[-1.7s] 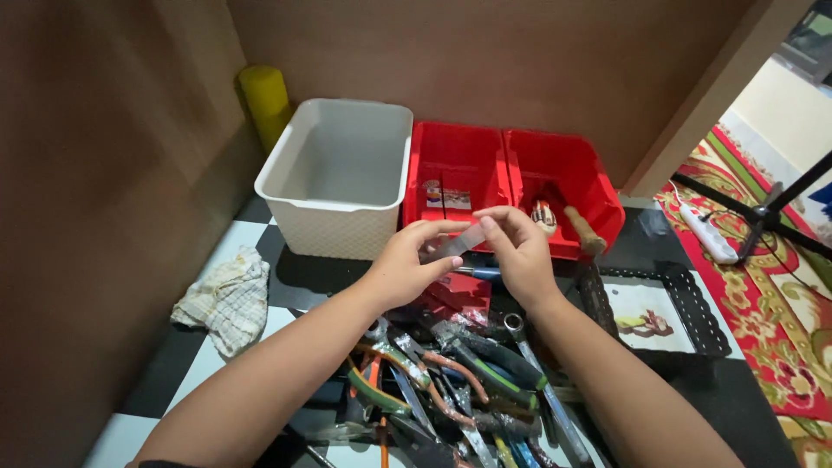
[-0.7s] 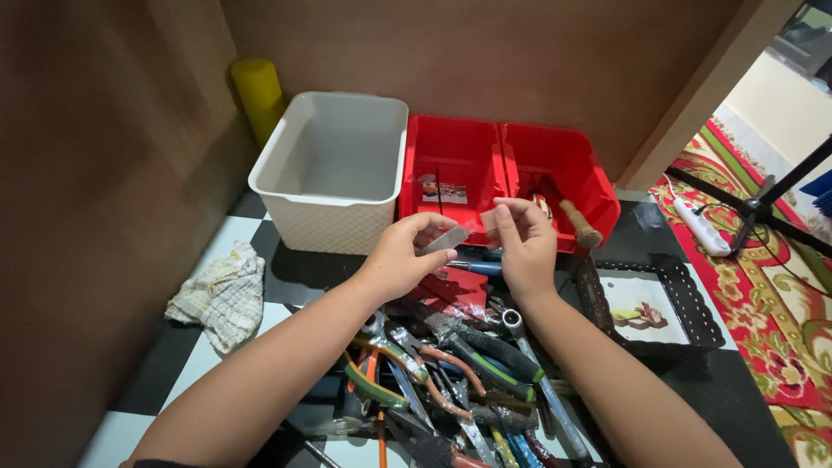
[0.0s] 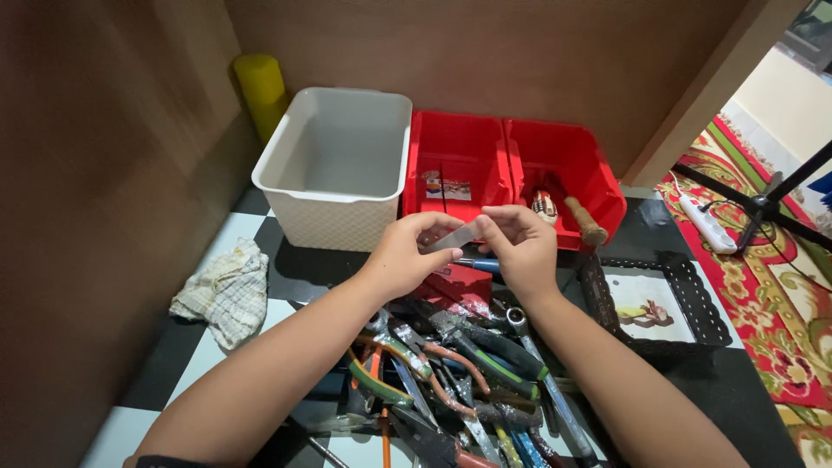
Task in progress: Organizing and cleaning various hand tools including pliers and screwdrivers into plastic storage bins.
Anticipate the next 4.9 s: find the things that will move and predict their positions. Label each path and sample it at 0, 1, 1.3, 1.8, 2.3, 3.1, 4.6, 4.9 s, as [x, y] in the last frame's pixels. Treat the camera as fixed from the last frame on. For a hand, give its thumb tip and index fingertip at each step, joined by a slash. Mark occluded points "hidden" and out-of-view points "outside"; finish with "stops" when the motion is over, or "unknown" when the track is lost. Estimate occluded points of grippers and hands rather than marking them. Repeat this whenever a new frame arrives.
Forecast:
translucent plastic blade case: [454, 238] [456, 240] [454, 239] [451, 230] [452, 226] [457, 239] [527, 155] [453, 185]
small translucent case cap: [480, 227] [479, 228] [477, 230] [473, 218] [472, 213] [473, 234] [491, 149] [484, 157]
left hand: [458, 255]/[460, 229] [459, 259]/[463, 232] [458, 256]/[460, 229] [455, 246]/[452, 222] [457, 242]/[455, 219] [461, 246]/[474, 228] [414, 206]/[419, 193] [410, 217]/[412, 190]
right hand: [485, 222]/[484, 213] [487, 222]/[486, 216] [486, 223]/[485, 216] [487, 230]/[477, 206] [477, 233]/[480, 207] [465, 248]/[468, 232] [560, 169]/[569, 163] [468, 184]/[463, 177]

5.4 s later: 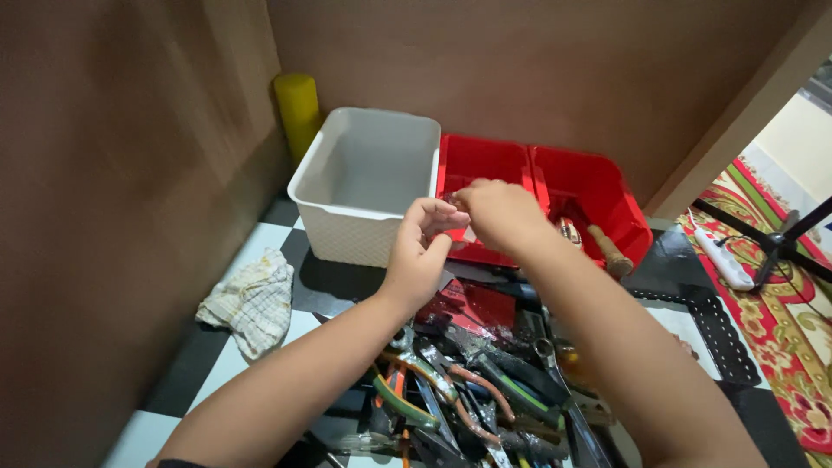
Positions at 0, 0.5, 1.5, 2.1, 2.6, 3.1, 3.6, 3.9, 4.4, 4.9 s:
silver offset ring wrench: [575, 415] [575, 415] [536, 267] [511, 261] [504, 239] [513, 258] [513, 259] [490, 226] [464, 242] [457, 240]
left hand: [448, 236]/[452, 211] [447, 237]/[454, 216] [495, 297]/[511, 289] [493, 280]/[508, 286] [480, 256]/[493, 260] [497, 280]/[494, 279] [496, 281]/[497, 280] [479, 251]/[480, 247] [478, 250]/[467, 241] [478, 248]/[465, 241]
right hand: [472, 221]/[457, 204] [545, 357]/[534, 325] [575, 212]/[581, 216] [533, 224]/[541, 203] [573, 210]/[557, 194] [564, 213]/[551, 212] [554, 218]/[544, 210] [573, 205]/[550, 196] [509, 260]/[505, 242] [527, 242]/[513, 243]

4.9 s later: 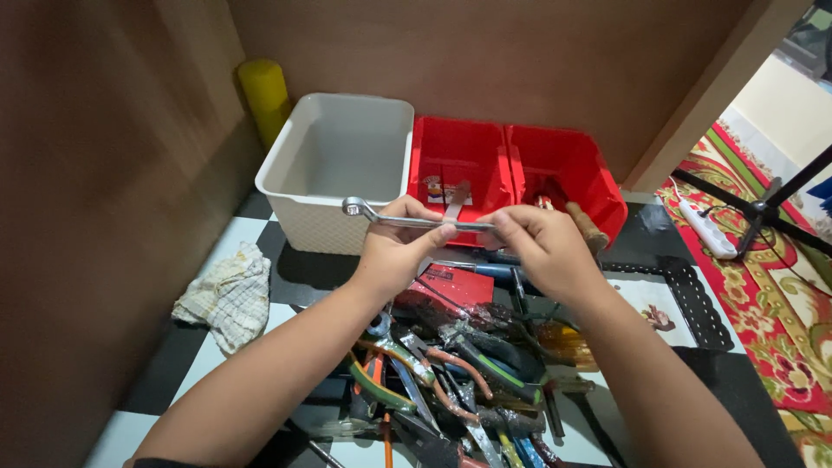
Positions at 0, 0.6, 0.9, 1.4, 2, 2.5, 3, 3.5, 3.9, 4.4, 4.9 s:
silver offset ring wrench: [426, 224] [426, 220] [425, 206] [424, 210] [432, 220] [440, 221] [568, 184] [552, 178] [442, 233] [443, 233] [439, 242]
left hand: [449, 230]/[436, 224] [448, 228]/[435, 217] [429, 215]/[419, 189] [431, 214]/[417, 179] [445, 225]/[440, 190] [439, 220]/[435, 188] [447, 235]/[457, 228] [428, 211]/[464, 213] [425, 208]/[445, 183] [440, 219]/[455, 189] [445, 233]/[436, 213]
right hand: [497, 222]/[484, 224] [499, 231]/[490, 226] [483, 254]/[480, 229] [496, 231]/[481, 240] [488, 249]/[491, 236] [513, 256]/[501, 236] [618, 184]/[617, 164] [616, 196]/[617, 180] [498, 318]/[469, 287] [495, 326]/[476, 291] [487, 326]/[485, 289]

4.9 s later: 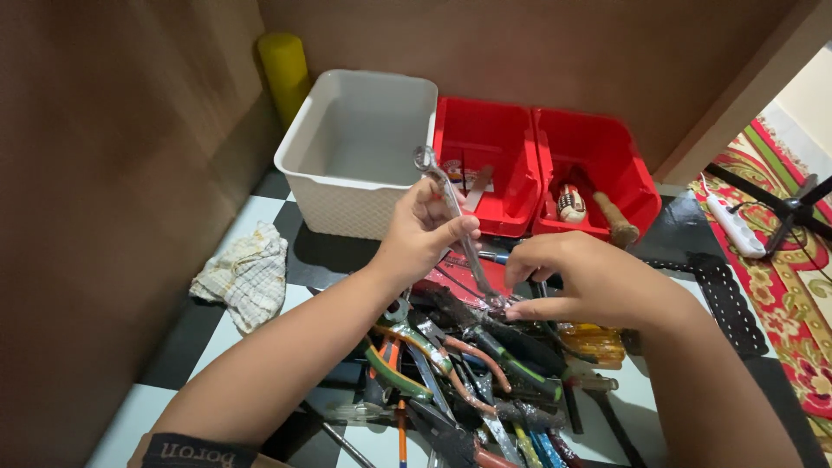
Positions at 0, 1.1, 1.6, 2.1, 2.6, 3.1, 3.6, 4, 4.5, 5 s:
silver offset ring wrench: [462, 230] [464, 233] [584, 156] [630, 173] [601, 191] [591, 197] [583, 194] [573, 187] stops
left hand: [468, 221]/[460, 200] [473, 208]/[460, 203] [440, 191]/[465, 191] [437, 187]/[463, 192] [439, 189]/[465, 192] [438, 189]/[466, 195] [442, 191]/[468, 199] [444, 190]/[469, 193] [448, 191]/[472, 193] [449, 196]/[473, 198]
right hand: [510, 320]/[508, 281] [498, 335]/[469, 293] [576, 275]/[571, 228] [617, 236]/[615, 204] [601, 227]/[595, 206] [596, 229]/[595, 197] [599, 223]/[589, 212] [569, 227]/[558, 212] [541, 304]/[523, 286] [547, 311]/[524, 284]

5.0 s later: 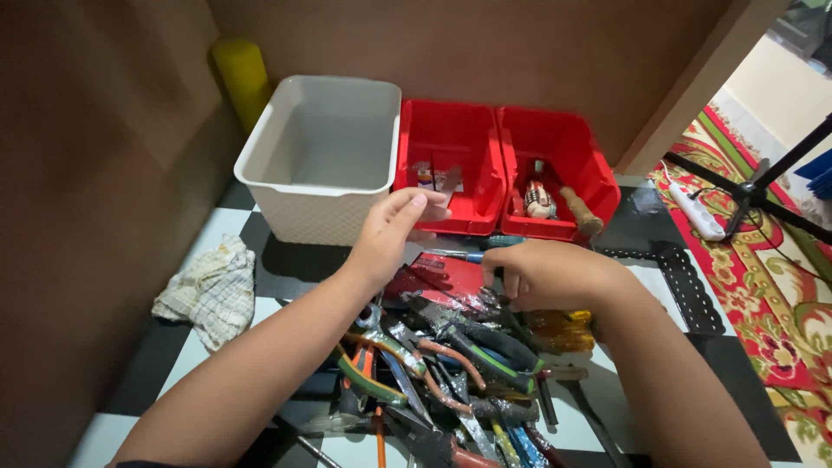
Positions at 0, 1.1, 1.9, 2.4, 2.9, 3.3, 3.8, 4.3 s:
small dark green cutting pliers: [504, 309] [452, 227] [457, 233] [460, 234] [459, 238] [453, 236] [453, 238] [450, 225]
left hand: [418, 198]/[442, 200] [440, 226]/[445, 219] [449, 238]/[450, 231] [453, 250]/[450, 240] [453, 247]/[451, 240] [449, 239]/[451, 235] [452, 239]/[454, 234] [443, 230]/[445, 226]
right hand: [519, 307]/[496, 281] [462, 226]/[481, 195] [453, 236]/[468, 192] [456, 234]/[469, 193] [468, 223]/[471, 204] [488, 209]/[478, 207] [473, 222]/[480, 211] [496, 207]/[493, 204]

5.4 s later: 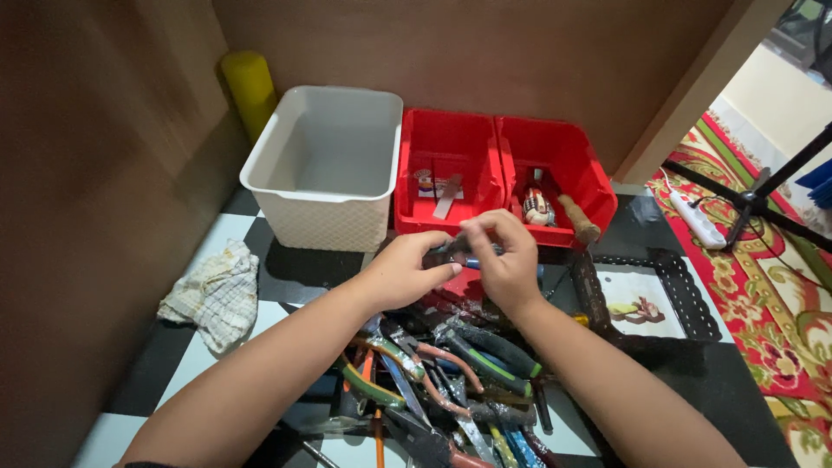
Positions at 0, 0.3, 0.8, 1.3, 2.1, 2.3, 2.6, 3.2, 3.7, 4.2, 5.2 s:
small dark green cutting pliers: [447, 251] [450, 250] [447, 241] [463, 245] [444, 215] [440, 220] [435, 228] [439, 221] [439, 248] [435, 218] [426, 211]
white checked cloth: [213, 296] [213, 296] [213, 296] [213, 296] [253, 252] [398, 191] [484, 177] [509, 161] [462, 210] [548, 175] [478, 218]
left hand: [458, 271]/[457, 262] [458, 270]/[460, 264] [454, 262]/[460, 248] [468, 264]/[475, 258] [421, 233]/[436, 210] [426, 241]/[437, 218] [444, 239]/[445, 212] [437, 237]/[443, 209] [428, 230]/[453, 223] [417, 210]/[446, 203] [409, 202]/[435, 198]
right hand: [469, 231]/[470, 227] [483, 226]/[474, 229] [483, 228]/[494, 205] [240, 294]/[226, 282] [259, 262]/[281, 255] [405, 215]/[415, 207] [483, 203]/[493, 155] [523, 189]/[518, 154] [469, 228]/[474, 202] [553, 163]/[557, 150] [473, 250]/[467, 217]

